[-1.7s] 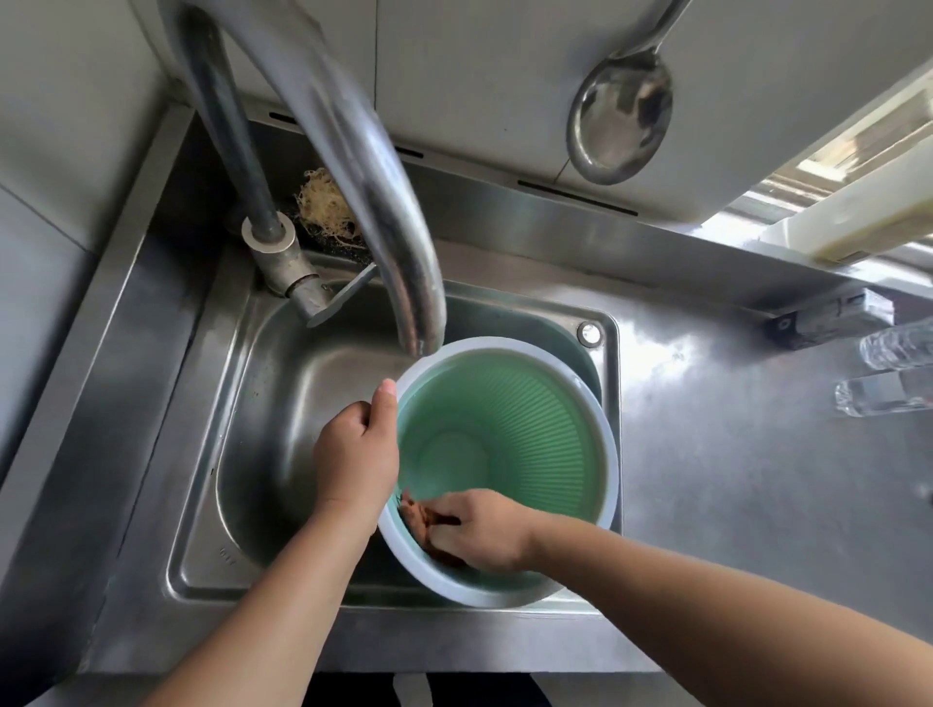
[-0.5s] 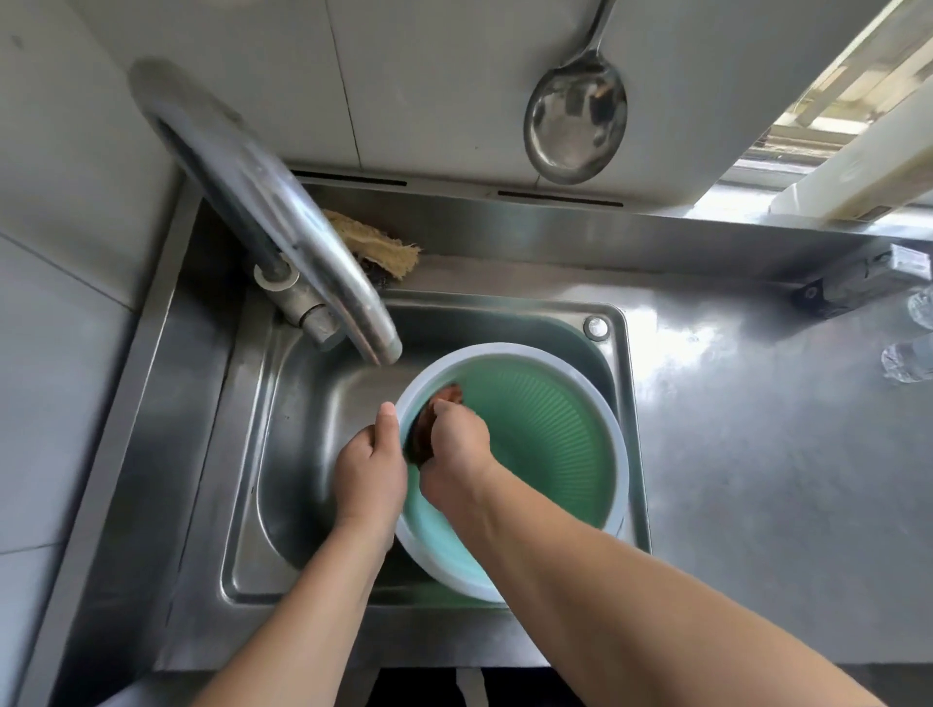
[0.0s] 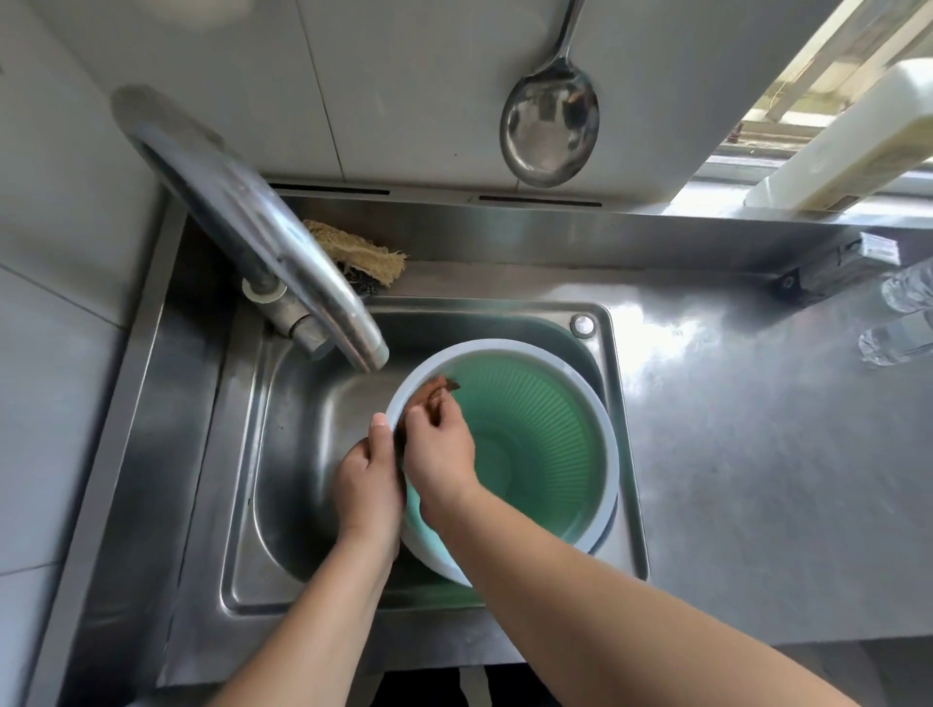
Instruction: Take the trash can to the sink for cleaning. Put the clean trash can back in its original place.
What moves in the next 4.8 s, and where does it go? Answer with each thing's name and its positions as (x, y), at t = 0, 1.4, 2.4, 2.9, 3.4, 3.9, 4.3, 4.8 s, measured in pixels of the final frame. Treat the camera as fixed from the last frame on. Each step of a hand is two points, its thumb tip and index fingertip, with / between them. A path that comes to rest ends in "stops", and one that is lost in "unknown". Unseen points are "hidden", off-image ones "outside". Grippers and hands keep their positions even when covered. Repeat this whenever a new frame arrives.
green trash can with white rim: (507, 455) (499, 481) (473, 479) (575, 550) outside outside outside outside
brown cleaning cloth: (430, 395) (585, 286) (611, 290) (611, 290) (611, 290) (611, 290) hidden hidden
left hand: (377, 415)/(408, 438) (368, 431)/(402, 443) (379, 377)/(392, 418) (496, 398)/(497, 444) outside/(701, 586) outside outside outside
right hand: (414, 412)/(412, 394) (580, 306)/(613, 273) outside outside outside outside outside outside

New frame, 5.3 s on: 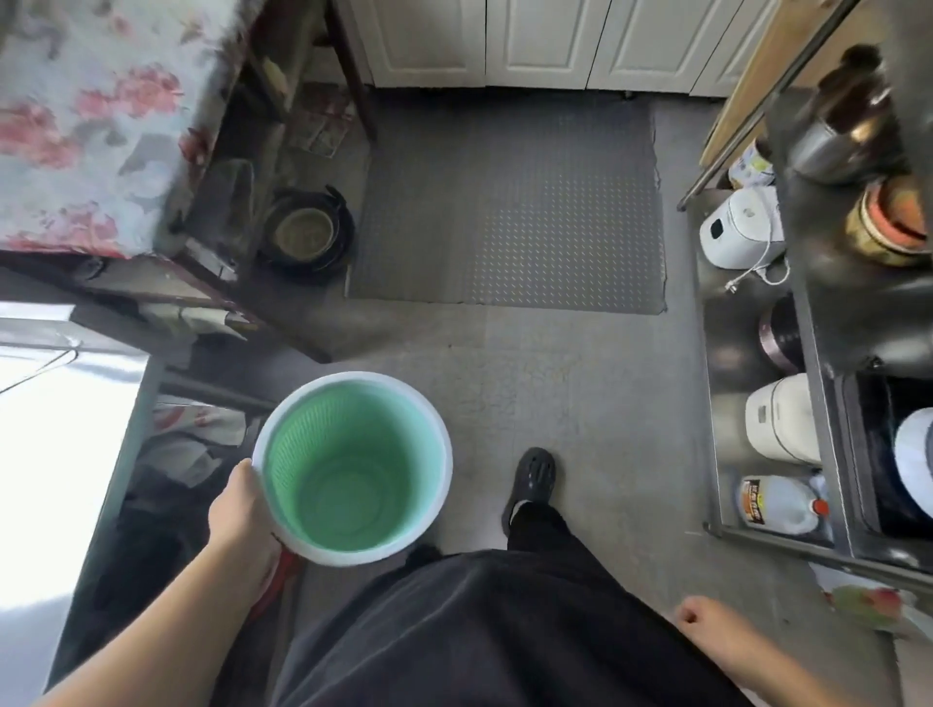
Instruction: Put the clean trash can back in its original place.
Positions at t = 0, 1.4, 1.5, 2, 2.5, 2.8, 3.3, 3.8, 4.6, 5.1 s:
green trash can with white rim: (351, 468) (380, 159) (382, 138) (382, 58) (401, 105) (408, 132) (411, 152) (426, 168) (412, 162) (412, 162)
left hand: (264, 476)/(278, 474) (295, 54)/(322, 91) (304, 37)/(330, 70) outside (332, 33)/(346, 52) (352, 95)/(358, 108) (377, 118)/(382, 118) (369, 128)/(381, 140) (363, 134)/(360, 143) (398, 55)/(397, 53)

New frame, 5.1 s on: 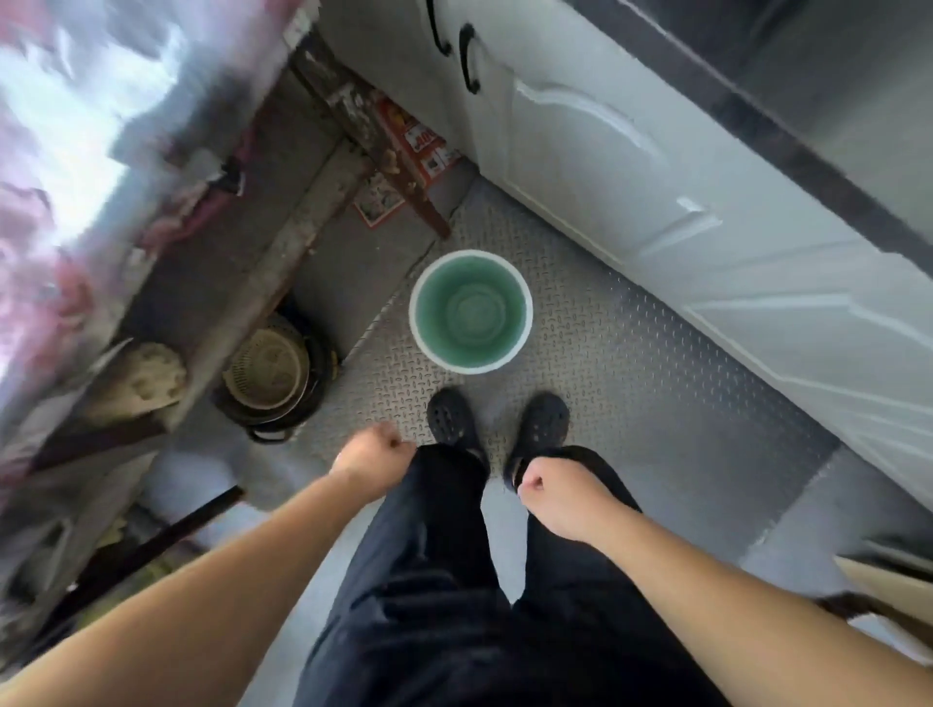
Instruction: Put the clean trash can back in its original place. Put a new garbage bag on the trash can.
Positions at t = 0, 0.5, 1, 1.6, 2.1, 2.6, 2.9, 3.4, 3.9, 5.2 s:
left hand: (406, 445)/(397, 461) (328, 478)/(296, 514) (279, 506)/(239, 519) outside outside outside outside outside outside outside
right hand: (529, 487)/(538, 503) (672, 632)/(696, 681) outside outside outside outside outside outside outside outside

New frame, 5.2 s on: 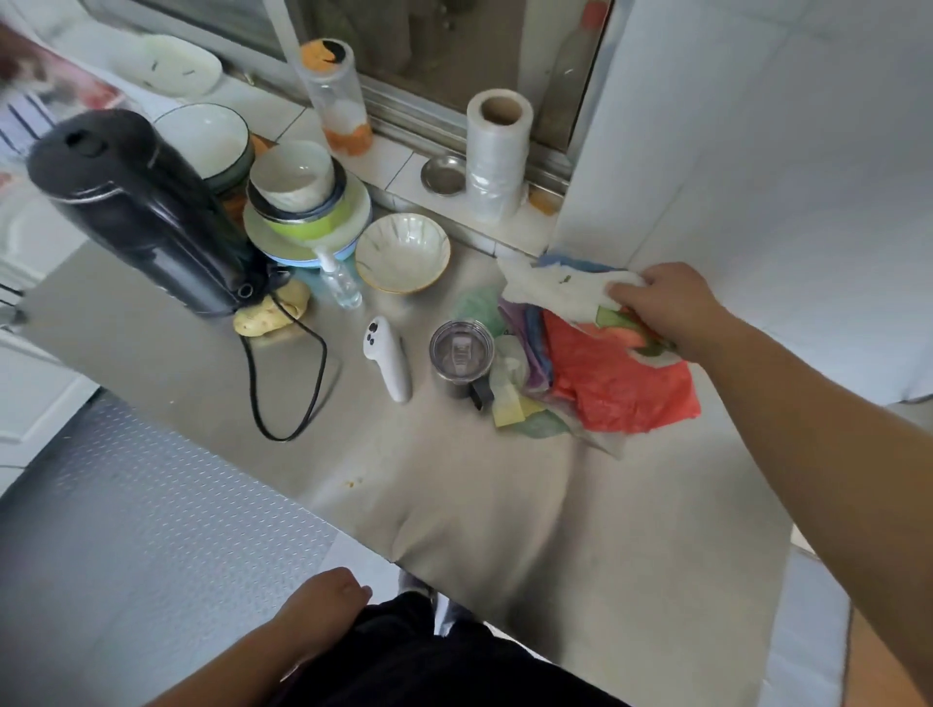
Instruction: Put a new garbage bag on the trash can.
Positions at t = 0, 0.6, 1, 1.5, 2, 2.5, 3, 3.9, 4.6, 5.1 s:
white plastic bag with green and red print: (580, 296) (249, 360) (10, 684) (87, 658) outside outside outside outside outside outside
left hand: (365, 590)/(354, 609) outside outside outside outside outside outside outside outside outside
right hand: (610, 293)/(621, 302) (220, 353)/(279, 359) outside (18, 658)/(47, 645) outside outside outside outside outside outside

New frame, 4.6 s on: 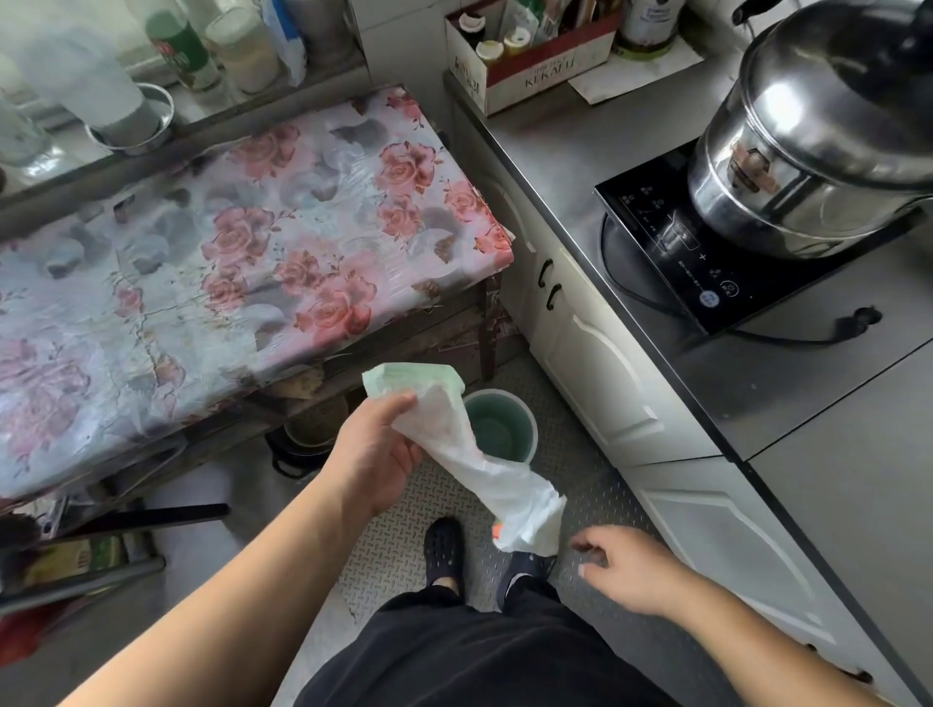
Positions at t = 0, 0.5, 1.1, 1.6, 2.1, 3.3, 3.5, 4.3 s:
white plastic bag with green and red print: (469, 459) (454, 444) (474, 457) (486, 470) (473, 433) (485, 471) (457, 480) (509, 478)
left hand: (416, 397)/(426, 385) (488, 508)/(492, 476) (462, 429)/(474, 459) (486, 437)/(499, 449) (401, 404)/(404, 420) (442, 431)/(468, 428) (422, 445)/(443, 445) (405, 451)/(403, 456)
right hand: (580, 564)/(564, 542) (497, 419)/(478, 448) (487, 461)/(489, 454) (485, 449)/(490, 468) (586, 450)/(597, 475) (535, 487)/(613, 449) (514, 438)/(528, 432) (580, 480)/(596, 482)

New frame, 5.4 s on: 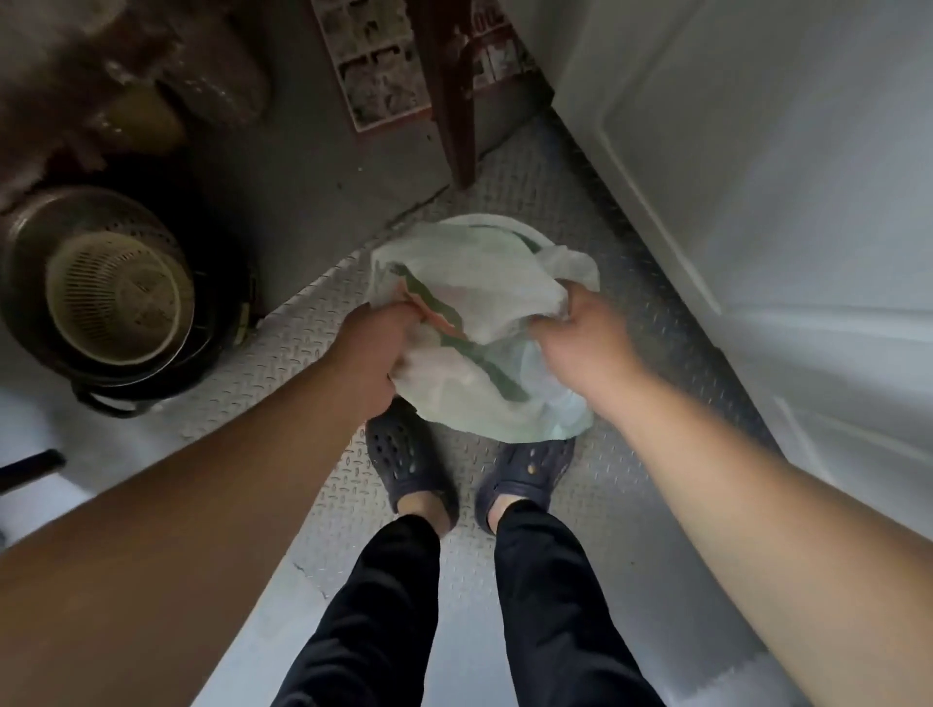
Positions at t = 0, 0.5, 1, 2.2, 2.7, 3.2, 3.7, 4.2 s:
white plastic bag with green and red print: (481, 332) (471, 339) (474, 353) (481, 342) (480, 314) (472, 312) (482, 325) (481, 323)
left hand: (432, 318)/(433, 313) (453, 304)/(446, 307) (391, 341)/(376, 318) (390, 408)/(389, 390) (333, 332)/(368, 326) (363, 269)/(385, 271) (395, 284)/(413, 291) (344, 318)/(379, 333)
right hand: (527, 313)/(524, 297) (494, 296)/(482, 308) (542, 319)/(555, 305) (597, 378)/(599, 367) (612, 277)/(586, 285) (566, 229)/(576, 230) (544, 257)/(538, 259) (592, 282)/(572, 302)

